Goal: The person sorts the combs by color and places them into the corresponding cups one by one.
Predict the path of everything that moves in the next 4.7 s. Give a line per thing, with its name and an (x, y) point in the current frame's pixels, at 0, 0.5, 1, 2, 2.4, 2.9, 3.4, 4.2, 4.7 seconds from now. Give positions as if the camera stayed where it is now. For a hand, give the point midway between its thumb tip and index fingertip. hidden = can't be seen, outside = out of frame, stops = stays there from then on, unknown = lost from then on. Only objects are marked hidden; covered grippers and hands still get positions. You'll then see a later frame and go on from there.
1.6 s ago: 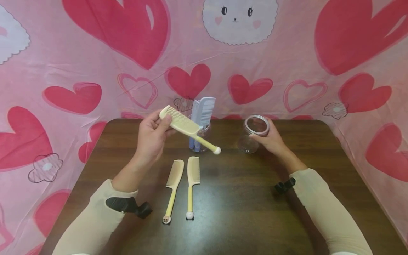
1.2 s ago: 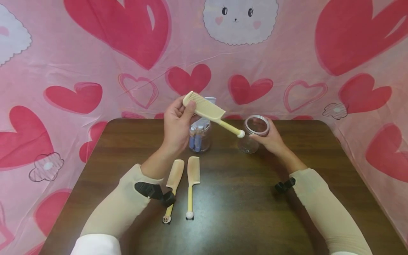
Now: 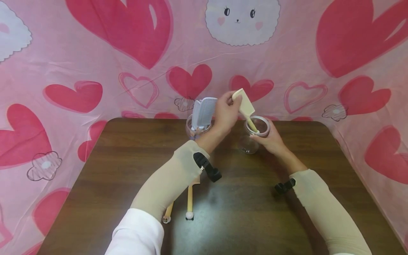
yellow comb with panda handle: (249, 115) (251, 127) stops
curved yellow comb with panda handle: (169, 210) (169, 210) (169, 210) (169, 210) (169, 210) (169, 210) (169, 210) (174, 188) (174, 188)
left hand: (242, 93) (247, 101) (246, 102) (231, 135) (214, 151) (190, 156) (177, 161) (180, 162) (179, 165)

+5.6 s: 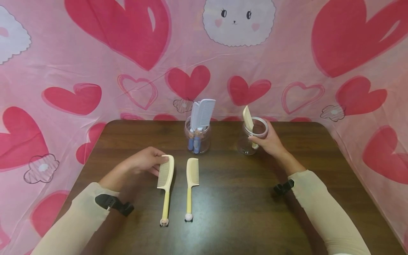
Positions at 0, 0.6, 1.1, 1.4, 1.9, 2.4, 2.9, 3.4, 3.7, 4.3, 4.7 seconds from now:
curved yellow comb with panda handle: (167, 188) (175, 168) (181, 149) (183, 139) (199, 126) (224, 113) (241, 106) (248, 109) (250, 110) (251, 121) (251, 121)
left hand: (169, 163) (165, 144) (162, 130) (164, 122) (179, 108) (205, 94) (226, 88) (238, 91) (242, 90) stops

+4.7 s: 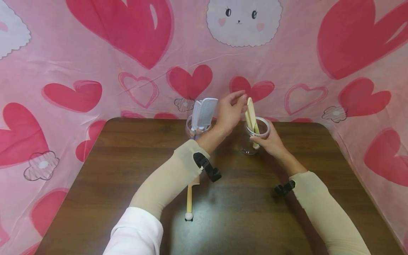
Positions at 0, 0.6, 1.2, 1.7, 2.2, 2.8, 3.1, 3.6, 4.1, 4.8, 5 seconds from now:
yellow comb with panda handle: (191, 186) (191, 186) (191, 186) (191, 186) (191, 186) (191, 186) (193, 185) (194, 188) (192, 187) (197, 175) (199, 167)
left hand: (247, 93) (252, 108) (225, 145) (201, 156) (193, 161) (194, 164) (196, 166) (197, 167) (198, 159) (196, 146) (196, 139)

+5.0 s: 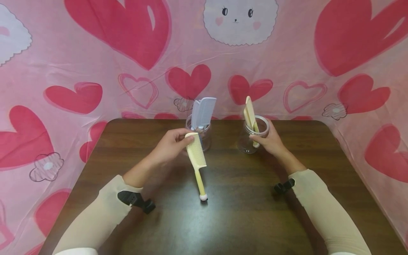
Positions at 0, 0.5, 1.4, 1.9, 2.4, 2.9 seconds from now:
yellow comb with panda handle: (198, 166) (206, 148) (234, 110) (246, 105) (249, 110) (250, 122)
left hand: (195, 138) (201, 120) (225, 81) (242, 80) (243, 88) (247, 94)

